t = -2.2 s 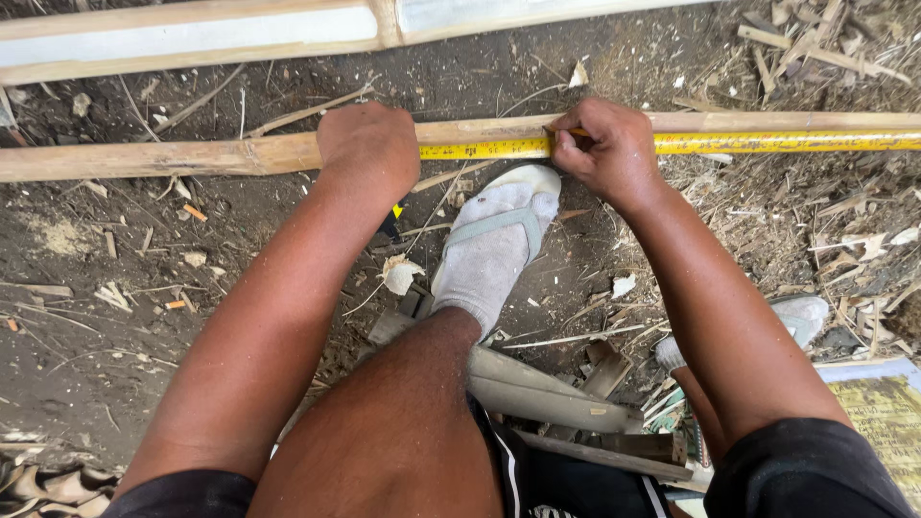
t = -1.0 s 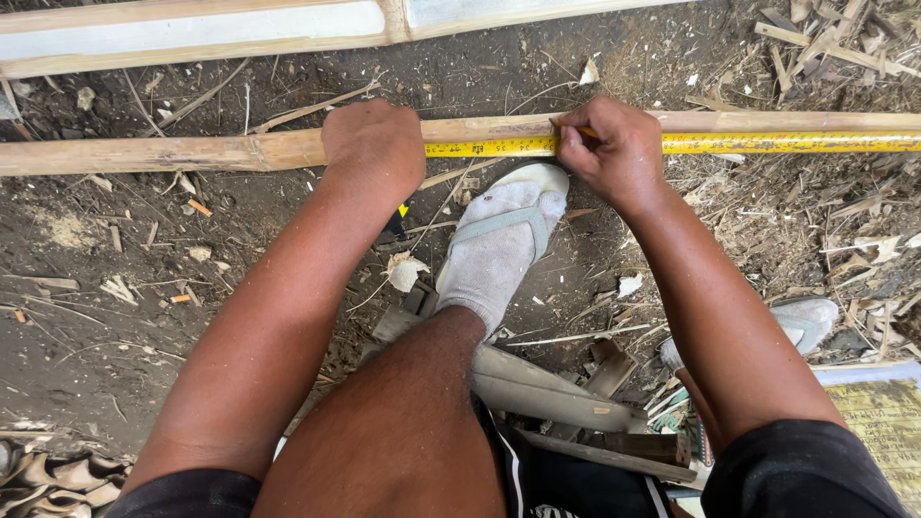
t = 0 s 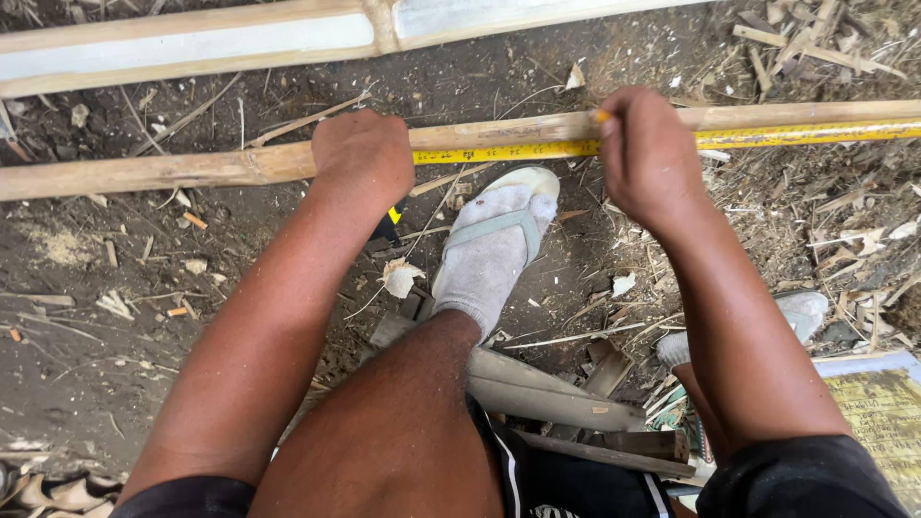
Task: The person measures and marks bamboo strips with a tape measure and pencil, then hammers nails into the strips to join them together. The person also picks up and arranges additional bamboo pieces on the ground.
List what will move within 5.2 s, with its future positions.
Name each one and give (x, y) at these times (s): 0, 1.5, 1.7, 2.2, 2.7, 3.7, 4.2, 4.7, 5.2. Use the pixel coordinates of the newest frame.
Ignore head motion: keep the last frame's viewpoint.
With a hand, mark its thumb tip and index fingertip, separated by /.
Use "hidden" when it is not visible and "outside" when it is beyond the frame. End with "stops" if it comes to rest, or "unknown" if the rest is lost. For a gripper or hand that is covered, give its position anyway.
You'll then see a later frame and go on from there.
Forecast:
yellow and black tape measure: (489, 152) (548, 172) (545, 171) (511, 176) stops
short orange pencil: (604, 117) (810, 183) (813, 179) (572, 173) (575, 170) (575, 161) stops
narrow tan bamboo strip: (475, 135) (551, 154) (548, 153) (520, 156) (515, 154) stops
left hand: (392, 165)/(387, 156) (458, 169)/(444, 161) (445, 170)/(443, 163) (448, 175)/(444, 162) stops
right hand: (604, 114)/(611, 104) (804, 193)/(832, 159) (797, 198)/(835, 150) (576, 182)/(575, 166) (561, 172)/(568, 171) (559, 161)/(564, 162) (559, 161)/(566, 163) (559, 156)/(566, 158) (559, 153)/(564, 153)

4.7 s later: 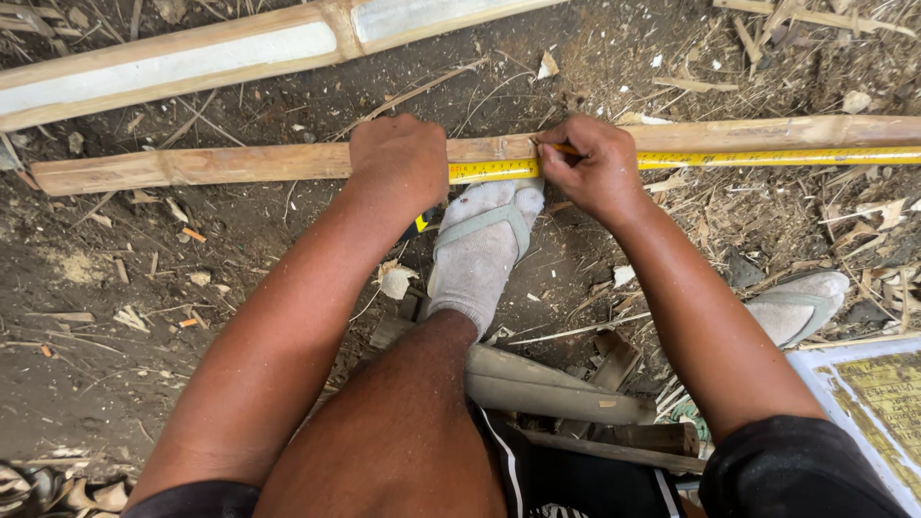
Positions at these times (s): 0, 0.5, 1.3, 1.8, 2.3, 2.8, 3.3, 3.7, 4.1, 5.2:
yellow and black tape measure: (492, 170) (492, 170) (494, 171) (496, 170) (536, 182) (487, 172) (482, 167) (463, 169) (446, 169) (445, 170)
short orange pencil: (561, 147) (560, 146) (570, 139) (640, 136) (708, 133) (772, 131) (644, 143) (525, 154) (504, 159) (496, 160)
narrow tan bamboo strip: (492, 148) (492, 149) (497, 149) (499, 150) (546, 161) (588, 146) (570, 145) (601, 146) (589, 145) (583, 145)
left hand: (431, 180)/(429, 160) (431, 181)/(428, 163) (432, 183)/(430, 163) (430, 181)/(430, 158) (471, 188)/(455, 173) (391, 181)/(372, 170) (377, 160)/(377, 152) (383, 162)/(384, 150) (386, 171)/(381, 154) (393, 175)/(382, 158)
right hand: (544, 146)/(551, 148) (543, 144)/(548, 143) (558, 140)/(556, 134) (578, 161)/(570, 121) (626, 180)/(634, 136) (760, 167)/(789, 130) (759, 181)/(791, 121) (531, 163)/(524, 131) (488, 162)/(493, 162) (484, 160)/(496, 162)

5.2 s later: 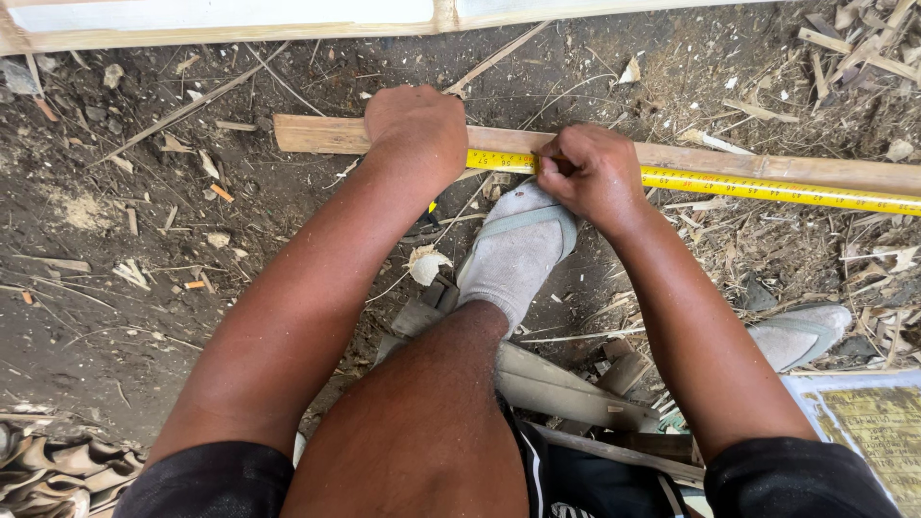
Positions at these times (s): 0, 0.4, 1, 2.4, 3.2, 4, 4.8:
yellow and black tape measure: (501, 161) (501, 162) (503, 160) (501, 161) (529, 176) (545, 226) (499, 212)
short orange pencil: (555, 158) (563, 148) (562, 150) (563, 150) (759, 183) (812, 236) (653, 199)
narrow tan bamboo strip: (648, 155) (648, 156) (647, 155) (645, 155) (652, 163) (725, 165) (725, 165)
left hand: (448, 159)/(436, 140) (446, 155)/(440, 137) (447, 158)/(436, 138) (445, 150)/(442, 138) (438, 171)/(421, 151) (476, 226)/(464, 214) (495, 240)/(472, 208)
right hand: (542, 157)/(556, 160) (545, 144)/(556, 150) (542, 146)/(555, 154) (542, 143)/(552, 144) (716, 194)/(749, 187) (775, 250)/(810, 250) (647, 217)/(656, 211)

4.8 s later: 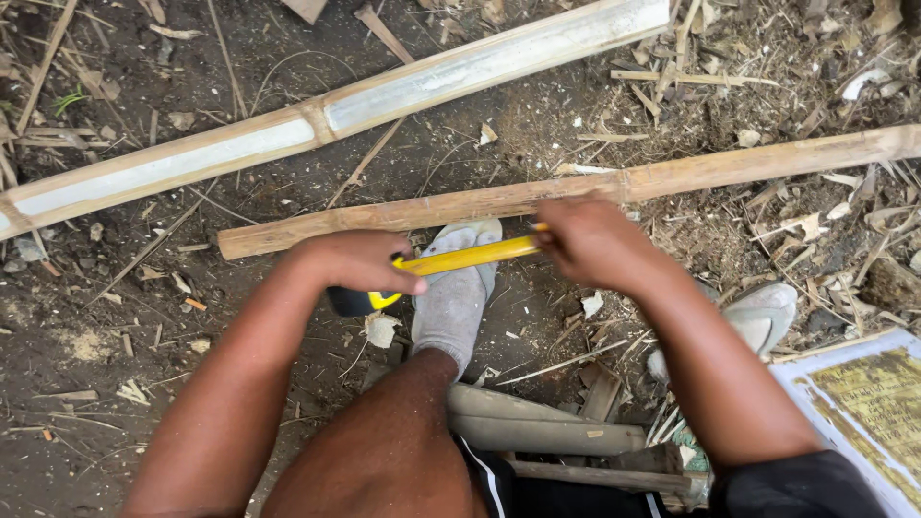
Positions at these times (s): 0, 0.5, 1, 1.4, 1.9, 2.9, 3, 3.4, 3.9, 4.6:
yellow and black tape measure: (417, 268) (379, 282) (370, 267) (390, 229) (449, 248) (475, 120) (471, 121) (456, 113) (444, 112) (447, 109)
short orange pencil: (540, 227) (480, 59) (483, 103) (486, 137) (489, 179) (774, 43) (747, 44) (517, 110) (503, 124) (498, 123)
wide split bamboo strip with white inside: (317, 121) (291, 130) (277, 181) (266, 181) (328, 137) (399, 118) (392, 122) (397, 131) (419, 134) (429, 135)
left hand: (421, 292)/(405, 270) (414, 263)/(389, 252) (402, 240)/(389, 220) (385, 179)/(406, 175) (483, 252)/(433, 150) (386, 148)/(371, 153) (389, 145)/(373, 149) (375, 146)/(363, 129) (373, 149)/(360, 124) (378, 137)/(370, 123)
right hand: (540, 243)/(545, 237) (505, 70)/(491, 40) (489, 113)/(507, 103) (543, 94)/(544, 99) (463, 220)/(494, 207) (724, 53)/(757, 62) (719, 53)/(736, 67) (503, 112)/(508, 96) (483, 125)/(495, 130) (488, 123)/(500, 127)

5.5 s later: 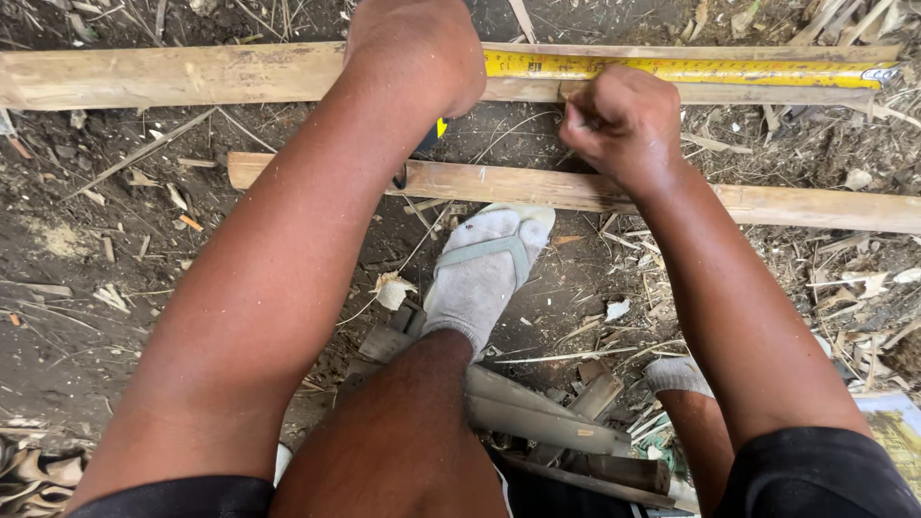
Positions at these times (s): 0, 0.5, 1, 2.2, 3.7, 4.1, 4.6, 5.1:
yellow and black tape measure: (532, 66) (530, 67) (530, 67) (537, 91) (489, 69) stops
short orange pencil: (587, 114) (587, 112) (629, 82) (862, 101) (545, 98) (545, 102) (541, 111) (538, 121)
wide split bamboo strip with white inside: (497, 88) (494, 87) (493, 89) (478, 73) (465, 96) stops
left hand: (446, 84)/(438, 57) (443, 83)/(437, 53) (440, 87)/(437, 52) (425, 90)/(393, 65) (420, 90)/(408, 67) (418, 91)/(413, 64) (421, 78)/(420, 53) (417, 88)/(415, 61)
right hand: (571, 104)/(594, 116) (576, 102)/(593, 113) (604, 89)/(607, 86) (814, 115)/(856, 89) (525, 92)/(537, 94) (525, 100)/(544, 104) (526, 104)/(546, 116) (521, 117)/(541, 122)

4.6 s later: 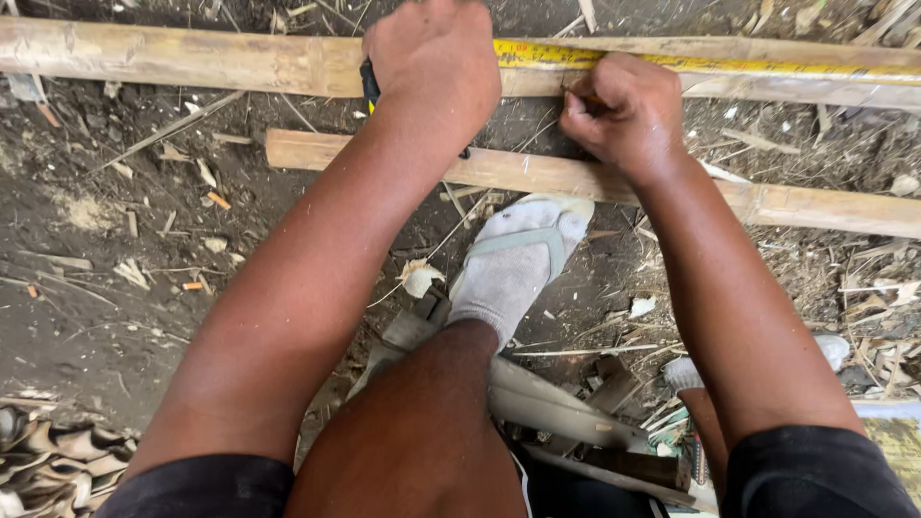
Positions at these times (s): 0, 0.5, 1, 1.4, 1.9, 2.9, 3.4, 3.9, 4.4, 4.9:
yellow and black tape measure: (540, 55) (543, 56) (542, 55) (544, 58) (573, 72) (539, 76) (517, 75) stops
short orange pencil: (587, 101) (584, 112) (627, 83) (604, 79) (615, 91) (638, 117) (595, 116) (592, 117) (585, 131) (588, 125)
wide split bamboo strip with white inside: (511, 81) (509, 81) (508, 82) (504, 83) (509, 93) (484, 97) (472, 98) stops
left hand: (469, 62)/(469, 36) (464, 72)/(462, 43) (464, 74)/(457, 49) (461, 73)/(452, 45) (488, 72)/(462, 60) (421, 87)/(410, 72) (421, 95)/(410, 80) (425, 88)/(418, 69) stops
right hand: (571, 93)/(592, 107) (566, 107)/(587, 112) (599, 67)/(612, 66) (590, 113)/(616, 35) (753, 116)/(788, 78) (629, 119)/(644, 114) (570, 105)/(587, 115) (570, 102)/(588, 118) (565, 114)/(587, 133) (567, 113)/(589, 130)

